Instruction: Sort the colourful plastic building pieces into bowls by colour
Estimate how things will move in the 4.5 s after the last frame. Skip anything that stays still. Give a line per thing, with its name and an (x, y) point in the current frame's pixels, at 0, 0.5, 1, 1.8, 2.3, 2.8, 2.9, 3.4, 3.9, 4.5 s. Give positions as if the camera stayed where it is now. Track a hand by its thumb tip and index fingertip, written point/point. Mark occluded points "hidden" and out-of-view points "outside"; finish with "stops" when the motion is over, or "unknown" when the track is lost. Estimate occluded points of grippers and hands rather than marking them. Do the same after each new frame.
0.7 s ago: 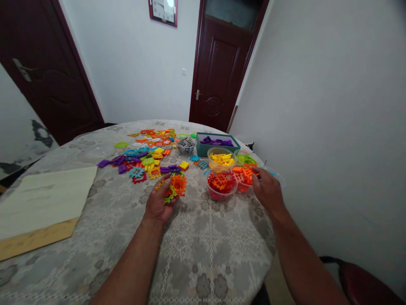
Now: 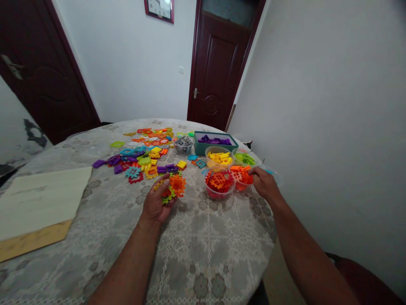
orange square frame piece: (178, 185) (181, 187) (184, 190) (244, 171) hidden hidden hidden hidden hidden hidden
solid orange square piece: hidden hidden hidden (181, 186) (183, 188) (192, 187) (206, 180) (237, 172) (237, 176) hidden
small orange piece: hidden hidden hidden (183, 199) (185, 200) (186, 204) (185, 202) (185, 200) (184, 198) (238, 169)
green window piece: (169, 196) (171, 196) (174, 200) (173, 198) (175, 200) (176, 203) (176, 201) (176, 200) (174, 199) (174, 197)
left hand: (173, 181)/(169, 175) (175, 182)/(173, 176) (178, 185)/(178, 178) (179, 184)/(177, 177) (180, 185)/(179, 178) (183, 187)/(183, 181) (183, 187)/(182, 180) (181, 186)/(179, 180) (179, 186)/(179, 180) (178, 186)/(178, 180)
right hand: (255, 177)/(248, 176) (251, 177)/(245, 175) (191, 193)/(187, 185) (249, 165)/(246, 162) (223, 181)/(219, 177) (200, 186)/(197, 180) (214, 179)/(212, 173) (247, 169)/(244, 166) (198, 203)/(193, 197) (242, 175)/(241, 167)

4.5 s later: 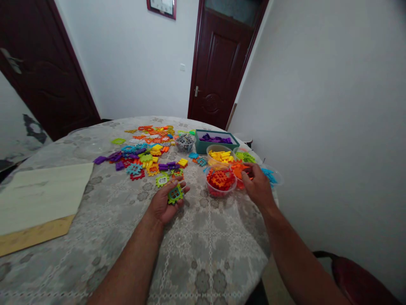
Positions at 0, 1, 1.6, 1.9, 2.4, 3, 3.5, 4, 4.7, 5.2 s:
green window piece: (175, 194) (179, 196) (181, 200) (182, 203) (191, 202) (247, 154) hidden hidden hidden hidden
blue window piece: hidden hidden hidden hidden (183, 201) (188, 194) (193, 194) (197, 196) (267, 173) hidden
left hand: (179, 183)/(180, 178) (175, 179)/(186, 182) (183, 184)/(191, 188) (184, 184)/(193, 189) (182, 184)/(192, 190) (187, 195)/(190, 185) (192, 196)/(192, 187) (197, 197)/(197, 190) (180, 185)/(185, 186) (187, 186)/(191, 186)
right hand: (244, 174)/(242, 166) (197, 197)/(191, 190) (189, 205)/(185, 200) (191, 204)/(187, 197) (196, 200)/(193, 196) (250, 154)/(249, 154) (231, 178)/(227, 175) (203, 199)/(200, 188) (274, 172)/(272, 167) (219, 200)/(215, 192)

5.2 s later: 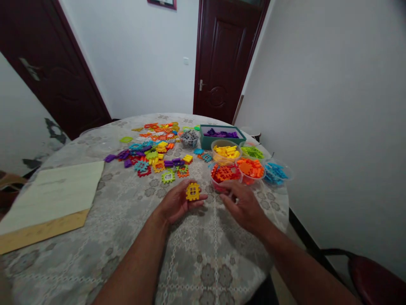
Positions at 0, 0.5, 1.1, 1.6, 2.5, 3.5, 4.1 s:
yellow block: (188, 158) (188, 158) (188, 158) (182, 161) (171, 167) hidden hidden
left hand: (191, 182)/(196, 182) (193, 182)/(198, 188) (163, 175)/(157, 172) (170, 185)/(154, 176) (170, 187)/(157, 177) (165, 189)/(160, 177) (183, 197)/(163, 176)
right hand: (224, 197)/(219, 188) (204, 193)/(200, 186) (232, 147)/(229, 138) (172, 155)/(180, 151) (173, 166)/(180, 167) (167, 172)/(168, 175) (171, 161)/(170, 157)

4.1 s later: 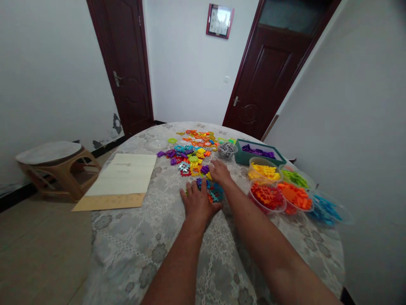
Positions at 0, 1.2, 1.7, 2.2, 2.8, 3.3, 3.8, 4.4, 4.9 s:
yellow block: hidden hidden hidden (222, 193) (228, 189) (224, 189) (269, 161) hidden hidden
purple block: hidden hidden hidden (220, 185) (209, 176) (203, 173) (201, 174) (209, 174) (212, 175)
light blue lattice piece: hidden (212, 194) (215, 196) (213, 192) (214, 190) (206, 184) (205, 184) (211, 186) (211, 188)
orange window piece: hidden (219, 210) (217, 218) stops
left hand: (219, 204)/(203, 179) (215, 197)/(216, 186) (218, 202)/(218, 184) (220, 195)/(220, 182) (215, 182)/(208, 175) (209, 178)/(202, 176) (209, 179)/(202, 176) (215, 182)/(211, 177) (216, 183)/(212, 177)
right hand: (211, 166)/(209, 163) (220, 185)/(216, 183) (221, 186)/(215, 183) (225, 182)/(218, 183) (230, 180)/(227, 179) (227, 185)/(221, 181) (270, 164)/(268, 154) (225, 190)/(220, 181) (227, 191)/(223, 186)

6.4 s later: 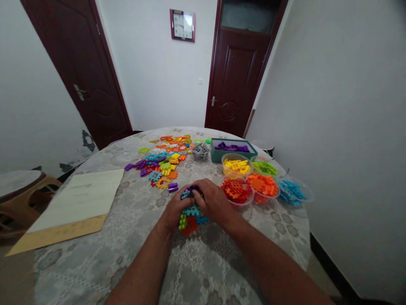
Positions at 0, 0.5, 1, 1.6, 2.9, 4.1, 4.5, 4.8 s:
purple block: (193, 188) (228, 143) hidden hidden hidden hidden hidden hidden
green frame piece: hidden (193, 198) (191, 191) (247, 156) hidden hidden hidden hidden
light blue lattice piece: (192, 211) (183, 201) (179, 201) (183, 198) (187, 196) (287, 189) hidden hidden
green square piece with white centre: (183, 221) (178, 215) (176, 215) (179, 213) (180, 211) (182, 213) (182, 217) (184, 219)
left hand: (197, 201)/(197, 188) (186, 195)/(186, 181) (182, 194)/(182, 179) (186, 193)/(185, 181) (184, 184)/(187, 183) (181, 184)/(193, 184) (187, 187)/(195, 184) (191, 189)/(198, 195)
right hand: (194, 193)/(190, 189) (229, 147)/(228, 143) (196, 193)/(192, 190) (253, 160)/(249, 155) (197, 201)/(191, 196) (295, 193)/(285, 184) (214, 197)/(207, 188) (197, 200)/(188, 190)

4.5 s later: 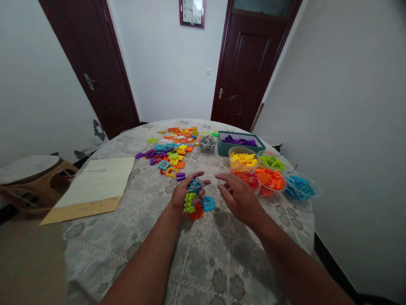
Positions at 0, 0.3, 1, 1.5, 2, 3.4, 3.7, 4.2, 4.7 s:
grey lattice piece: (195, 185) (198, 187) (209, 182) (209, 140) hidden hidden hidden hidden hidden
green square piece with white centre: (190, 202) (191, 205) (185, 197) (185, 196) (182, 194) (199, 178) (200, 176) (260, 150) hidden
left hand: (195, 175)/(202, 174) (198, 178)/(205, 183) (183, 173)/(190, 174) (179, 173)/(188, 175) (174, 173)/(182, 175) (196, 178)/(191, 174) (194, 178)/(188, 173) (192, 183)/(189, 176) (196, 184)/(193, 176)
right hand: (221, 186)/(214, 177) (204, 188)/(196, 179) (213, 177)/(212, 180) (214, 140)/(211, 140) (185, 203)/(181, 196) (206, 176)/(208, 176) (208, 174)/(209, 174) (266, 150)/(264, 148) (280, 156)/(274, 153)

